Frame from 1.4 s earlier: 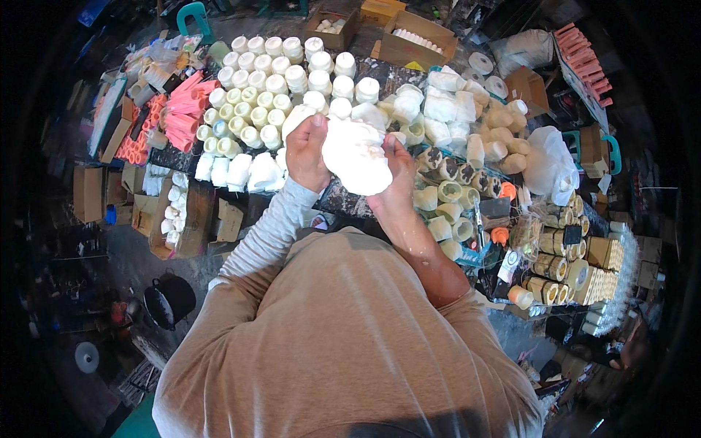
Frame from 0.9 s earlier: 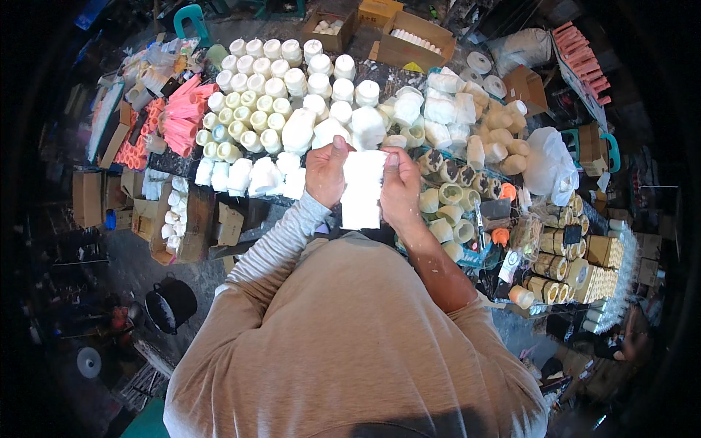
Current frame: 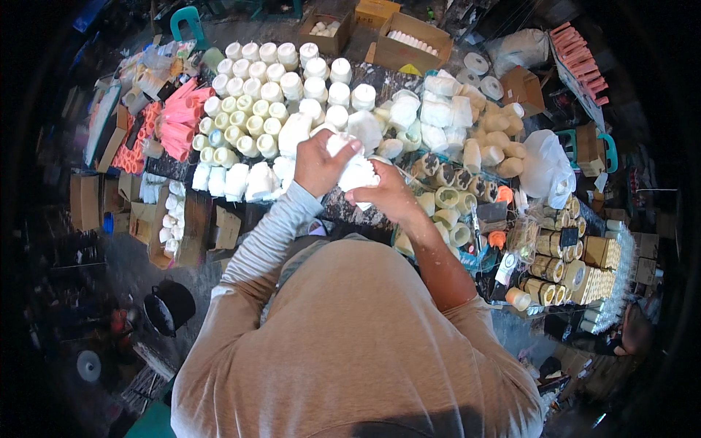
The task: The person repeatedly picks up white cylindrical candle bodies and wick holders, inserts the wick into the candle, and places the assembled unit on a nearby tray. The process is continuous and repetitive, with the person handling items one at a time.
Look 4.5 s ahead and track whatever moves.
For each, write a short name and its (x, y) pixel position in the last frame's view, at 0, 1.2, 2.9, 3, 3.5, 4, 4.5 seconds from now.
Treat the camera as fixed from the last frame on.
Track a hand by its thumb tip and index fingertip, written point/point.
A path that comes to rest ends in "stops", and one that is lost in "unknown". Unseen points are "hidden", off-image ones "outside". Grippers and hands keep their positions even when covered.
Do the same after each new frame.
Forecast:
white flexible candle mold: (354, 166) (356, 192) (432, 169) (429, 168) (427, 159) (447, 155) (403, 168)
left hand: (358, 147)/(344, 148) (236, 131)/(235, 138) (417, 173)/(419, 160) (414, 169)/(417, 155) (408, 165)/(408, 155) (391, 128)/(409, 143) (396, 149)/(401, 160)
right hand: (352, 192)/(349, 173) (348, 201)/(353, 193) (429, 183)/(437, 167) (425, 183)/(433, 168) (419, 173)/(431, 169) (447, 164)/(454, 142) (401, 173)/(411, 164)

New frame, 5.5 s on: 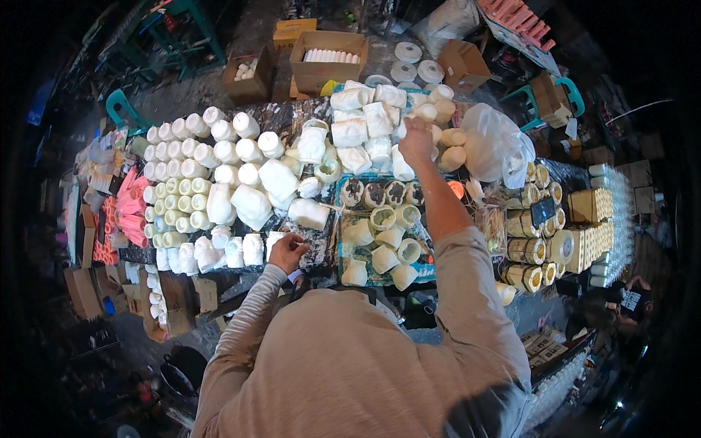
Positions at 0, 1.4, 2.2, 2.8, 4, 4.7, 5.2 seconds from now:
left hand: (305, 246)/(300, 244) (317, 275)/(301, 250) (298, 247)/(294, 240) (297, 259)/(300, 264) (294, 255)/(296, 253) (289, 250)/(290, 259) (294, 254)/(295, 260)
right hand: (399, 139)/(404, 121) (315, 250)/(317, 240) (318, 238)/(322, 243) (329, 239)/(332, 241) (306, 248)/(311, 249) (316, 238)/(321, 245) (314, 241)/(316, 241)

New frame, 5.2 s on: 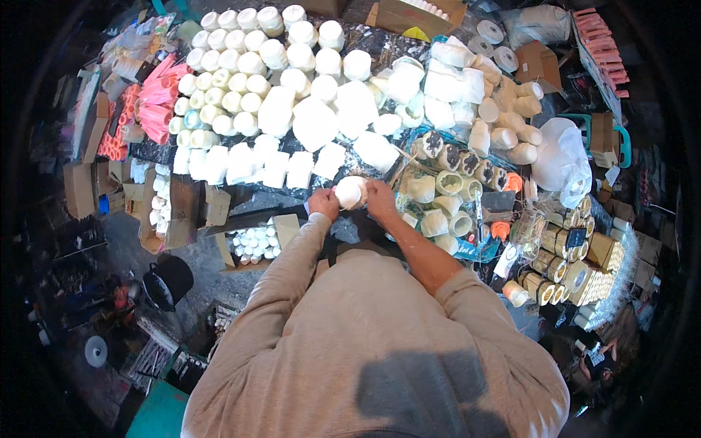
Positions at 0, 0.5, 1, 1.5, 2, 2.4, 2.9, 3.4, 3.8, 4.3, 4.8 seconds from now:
white flexible candle mold: (350, 193) (361, 180) (361, 198) (362, 190) (360, 205) (364, 186) (363, 186) (359, 205) (363, 186) (371, 192) (374, 202)
left hand: (337, 188)/(334, 194) (357, 209)/(341, 157) (357, 233)/(340, 182) (349, 218)/(337, 184) (350, 229)/(348, 184) (357, 215)/(331, 194) (354, 205)/(343, 172) (352, 221)/(345, 199) (350, 200)/(352, 187) (361, 215)/(360, 203) (349, 204)/(372, 179)
right hand: (367, 181)/(366, 181) (377, 182)/(384, 165) (360, 230)/(384, 188) (360, 222)/(380, 204) (364, 232)/(388, 211) (364, 206)/(386, 200) (363, 204)/(390, 170) (358, 215)/(368, 194) (359, 199)/(380, 190) (364, 196)/(375, 195) (369, 203)/(368, 196)

